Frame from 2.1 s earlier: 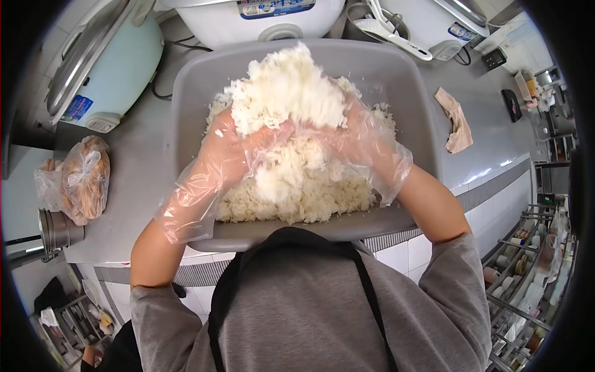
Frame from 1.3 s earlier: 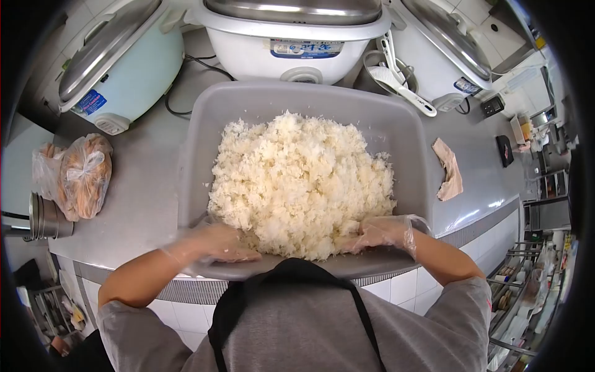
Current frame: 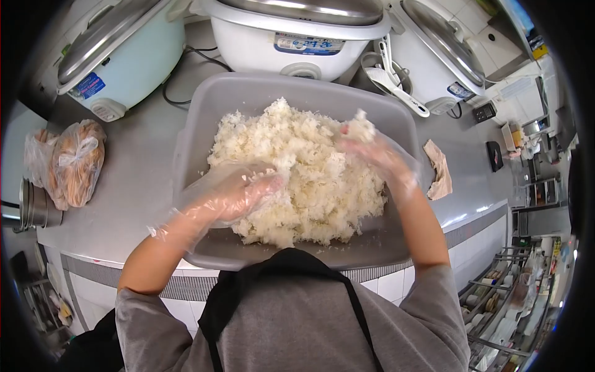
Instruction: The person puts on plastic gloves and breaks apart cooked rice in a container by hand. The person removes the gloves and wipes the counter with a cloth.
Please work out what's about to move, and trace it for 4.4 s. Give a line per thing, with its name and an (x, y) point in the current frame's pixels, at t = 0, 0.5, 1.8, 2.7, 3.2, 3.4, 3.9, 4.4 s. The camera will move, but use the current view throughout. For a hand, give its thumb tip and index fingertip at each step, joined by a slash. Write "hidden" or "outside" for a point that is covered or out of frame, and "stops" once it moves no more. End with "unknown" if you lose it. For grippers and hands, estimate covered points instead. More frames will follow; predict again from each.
cooked white rice: (297, 175) (298, 175) (301, 182) (307, 184) (296, 180) (298, 180) (304, 185) (295, 187)
left hand: (283, 184)/(263, 169) (292, 120)/(283, 103) (261, 189)/(247, 146) (305, 155)/(306, 132) (243, 227)/(238, 177) (294, 236)/(276, 174) (317, 152)/(315, 130) (299, 142)/(297, 110)
right hand: (345, 149)/(334, 130) (326, 226)/(309, 198) (356, 150)/(357, 143) (354, 134)/(353, 120) (348, 216)/(360, 185) (311, 235)/(326, 188) (352, 166)/(350, 153) (306, 196)/(293, 162)

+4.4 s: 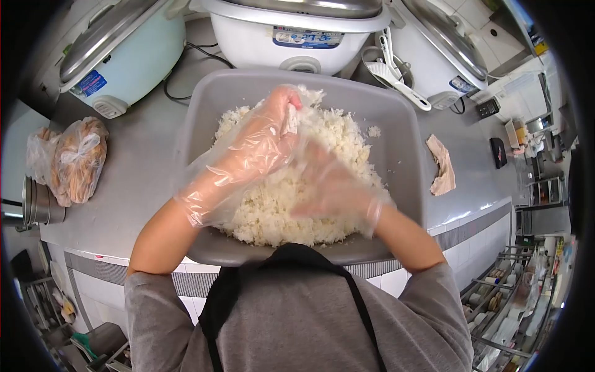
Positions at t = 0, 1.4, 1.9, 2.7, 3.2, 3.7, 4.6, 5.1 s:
cooked white rice: (293, 179) (302, 168) (291, 171) (279, 171) (296, 175) (294, 178) (296, 172) (291, 177)
left hand: (297, 133)/(294, 101) (296, 207)/(295, 169) (283, 144)/(274, 142) (257, 112)/(239, 98) (291, 146)/(294, 131) (317, 111)/(298, 101) (286, 105)/(286, 106) (313, 114)/(305, 105)
right hand: (305, 189)/(292, 154) (320, 203)/(339, 159) (349, 179)/(350, 147) (301, 213)/(286, 183) (349, 158)/(338, 154) (348, 163)/(348, 137) (333, 99)/(320, 111) (333, 131)/(330, 117)

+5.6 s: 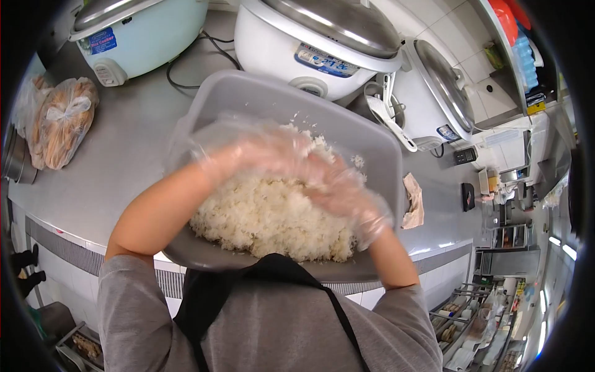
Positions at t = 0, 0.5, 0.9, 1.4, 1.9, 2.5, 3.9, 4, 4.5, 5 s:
cooked white rice: (279, 199) (283, 190) (291, 190) (297, 194) (293, 192) (275, 191) (272, 201) (266, 201) (271, 181) (283, 186)
left hand: (308, 183)/(309, 151) (226, 244)/(245, 193) (293, 240)/(281, 178) (318, 158)/(309, 149) (289, 155)/(305, 135) (265, 111)/(265, 106) (288, 123)/(275, 117) (272, 112)/(256, 103) (248, 128)/(238, 120) (272, 186)/(257, 149)
right hand: (303, 195)/(307, 160) (328, 242)/(338, 193) (293, 240)/(302, 191) (365, 190)/(366, 167) (344, 189)/(341, 165) (252, 161)/(246, 141) (299, 182)/(293, 166) (269, 179)/(261, 165) (243, 250)/(230, 239) (306, 149)/(308, 134)

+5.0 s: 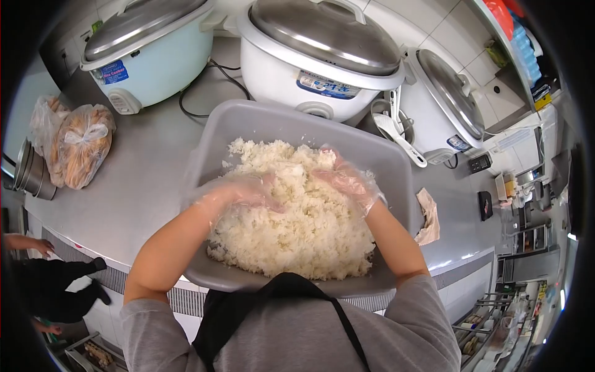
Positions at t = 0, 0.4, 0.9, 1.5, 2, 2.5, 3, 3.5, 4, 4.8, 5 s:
cooked white rice: (293, 210) (307, 209) (316, 216) (312, 212) (321, 213) (319, 216) (309, 214) (299, 209) (301, 211) (298, 212) (294, 211)
left hand: (282, 211)/(267, 175) (319, 204)/(304, 164) (345, 211)/(343, 175) (280, 276)/(259, 249) (310, 219)/(306, 208) (286, 167)/(284, 171) (265, 163)/(269, 137) (269, 203)/(271, 177) (304, 179)/(293, 162) (277, 159)/(279, 152) (270, 156)/(261, 158)
right hand: (314, 174)/(316, 158) (347, 177)/(333, 171) (356, 180)/(343, 167) (333, 280)/(353, 235) (323, 247)/(331, 216) (367, 179)/(352, 168) (282, 197)/(284, 169) (338, 218)/(338, 195) (335, 182)/(333, 170) (298, 235)/(295, 215) (318, 209)/(326, 196)

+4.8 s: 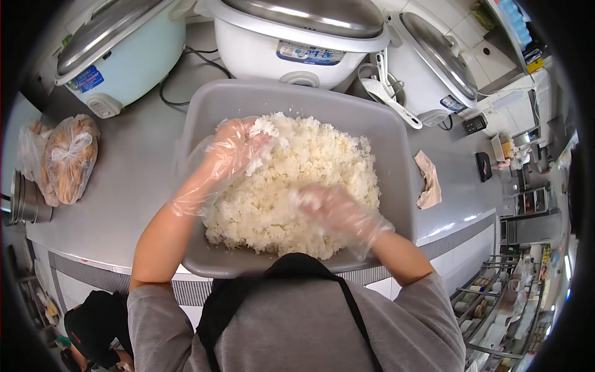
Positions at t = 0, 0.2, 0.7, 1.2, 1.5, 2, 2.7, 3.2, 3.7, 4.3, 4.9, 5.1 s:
cooked white rice: (294, 186) (289, 185) (283, 183) (284, 185) (284, 181) (289, 185) (292, 187) (287, 188) (292, 189) (294, 183) (279, 188) (271, 187)
left hand: (264, 133)/(266, 126) (257, 131)/(248, 135) (260, 143)/(255, 112) (249, 116)/(247, 102) (244, 118)/(244, 108) (252, 126)/(253, 114) (254, 131)/(255, 122) (255, 133)/(255, 124) (256, 138)/(254, 128) (282, 179)/(291, 156) (253, 124)/(244, 104) (253, 115)/(244, 100)
right hand: (297, 210)/(291, 190) (314, 181)/(321, 166) (270, 201)/(265, 187) (256, 177)/(253, 145) (281, 215)/(269, 177) (333, 175)/(324, 160) (337, 215)/(336, 197) (309, 215)/(306, 205) (351, 161)/(368, 156) (331, 170)/(327, 157) (330, 247)/(317, 200) (292, 250)/(266, 235)

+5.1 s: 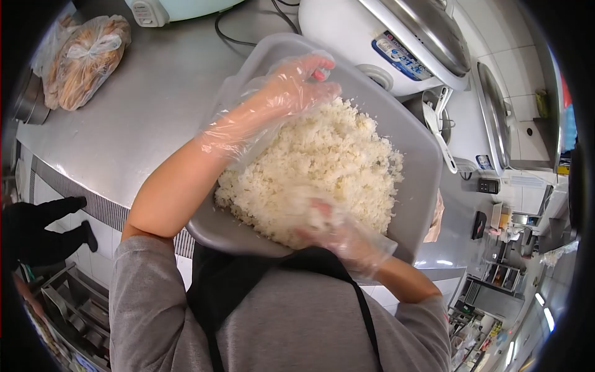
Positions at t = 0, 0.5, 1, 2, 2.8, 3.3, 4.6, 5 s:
cooked white rice: (311, 171) (312, 174) (327, 174) (357, 191) (354, 196) (342, 184) (344, 177) (344, 177)
left hand: (335, 92)/(326, 70) (312, 109)/(304, 90) (316, 195)/(330, 148) (417, 189)/(420, 154) (319, 211)/(324, 194) (287, 244)/(286, 226) (346, 241)/(353, 215) (347, 230)/(340, 216)
right hand: (305, 243)/(291, 221) (356, 147)/(366, 117) (363, 234)/(377, 211) (409, 182)/(430, 156) (321, 234)/(310, 206) (317, 214)/(319, 195) (339, 232)/(335, 215) (353, 240)/(352, 233)

